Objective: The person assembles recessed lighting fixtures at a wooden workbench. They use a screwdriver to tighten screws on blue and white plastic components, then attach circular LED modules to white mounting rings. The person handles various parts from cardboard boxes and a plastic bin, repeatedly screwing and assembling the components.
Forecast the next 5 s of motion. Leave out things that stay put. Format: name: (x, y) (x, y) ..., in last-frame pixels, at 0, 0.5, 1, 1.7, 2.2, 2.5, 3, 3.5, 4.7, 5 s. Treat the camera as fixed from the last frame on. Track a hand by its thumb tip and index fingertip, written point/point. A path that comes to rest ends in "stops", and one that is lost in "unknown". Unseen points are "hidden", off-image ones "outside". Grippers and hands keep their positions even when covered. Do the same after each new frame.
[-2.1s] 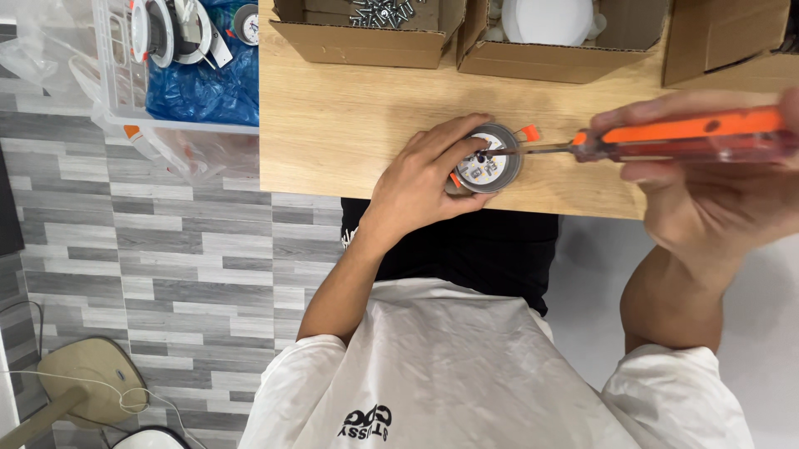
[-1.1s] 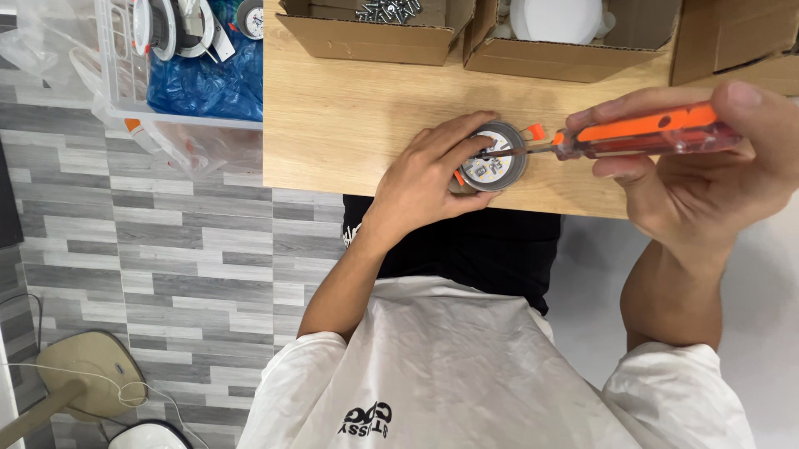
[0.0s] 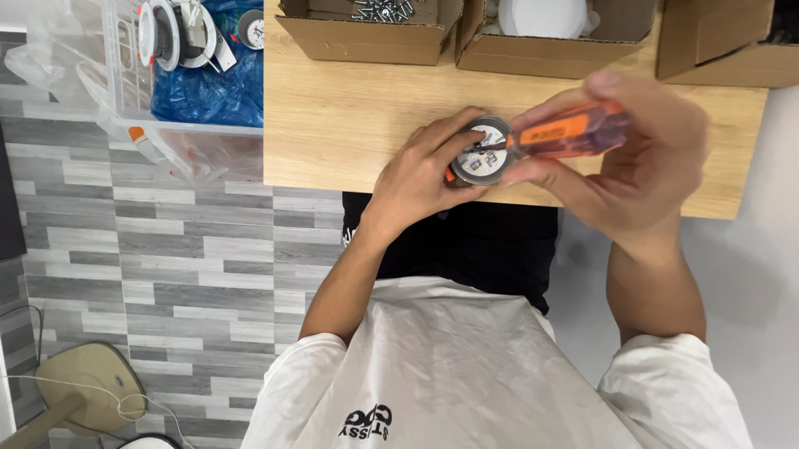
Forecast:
orange-handled screwdriver: (534, 138) (683, 144) (612, 138) (565, 126) stops
grey round LED housing with orange clips: (482, 151) (477, 148) (475, 150) (488, 156) (495, 166) (496, 163) (495, 156) (497, 153) (496, 168) (490, 166)
left hand: (492, 186)/(486, 144) (488, 183)/(485, 139) (488, 190)/(472, 125) (495, 207)/(487, 121) (484, 216)/(469, 130) (479, 192)/(455, 140) (479, 182)/(455, 129) (482, 182)/(448, 141) (479, 174)/(485, 136) (473, 168)/(482, 151)
right hand: (517, 177)/(597, 89) (772, 99)/(772, 83) (632, 143)/(683, 136) (508, 167)/(525, 139) (505, 191)/(525, 153) (507, 192)/(524, 171) (498, 186)/(526, 171) (505, 181)/(533, 170) (527, 165)/(530, 179) (494, 188)/(535, 191)

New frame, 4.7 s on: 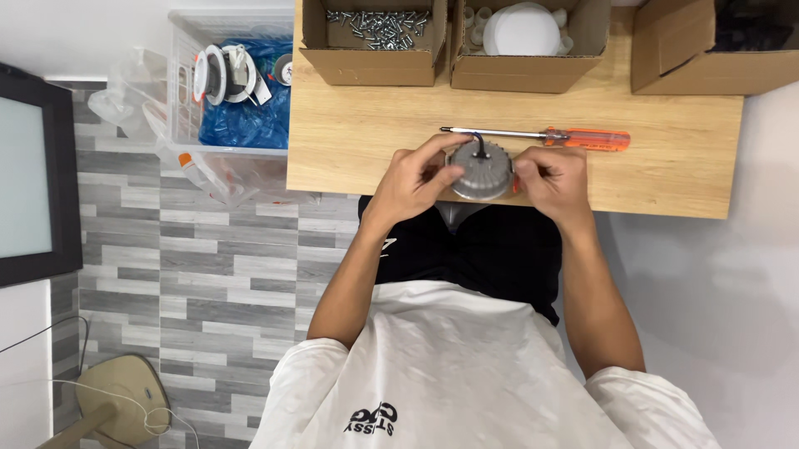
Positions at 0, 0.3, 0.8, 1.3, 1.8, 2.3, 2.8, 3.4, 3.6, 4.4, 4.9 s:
grey round LED housing with orange clips: (479, 170) (475, 165) (464, 162) outside outside outside outside outside outside outside hidden
white-rimmed downlight with orange clips: (210, 75) (210, 75) (210, 75) (210, 75) (210, 75) (210, 75) (210, 75) (205, 76) (210, 77) (246, 116) (439, 175)
left hand: (464, 175)/(470, 143) (459, 170)/(469, 157) (484, 210)/(473, 133) outside (442, 20)/outside (313, 164)/(299, 146) (281, 117)/(285, 107) (194, 46)/(191, 68) (210, 50)/(211, 77) (241, 142)/(189, 73) (443, 247)/(422, 122)
right hand: (510, 169)/(518, 184) (483, 191)/(523, 194) (478, 200)/(513, 192) (484, 189)/(498, 183) (484, 184)/(496, 182) (466, 179)/(485, 180) (487, 171)/(521, 187) (476, 166)/(501, 181) (465, 161)/(495, 182) (470, 167)/(486, 173) (452, 219)/(467, 134)

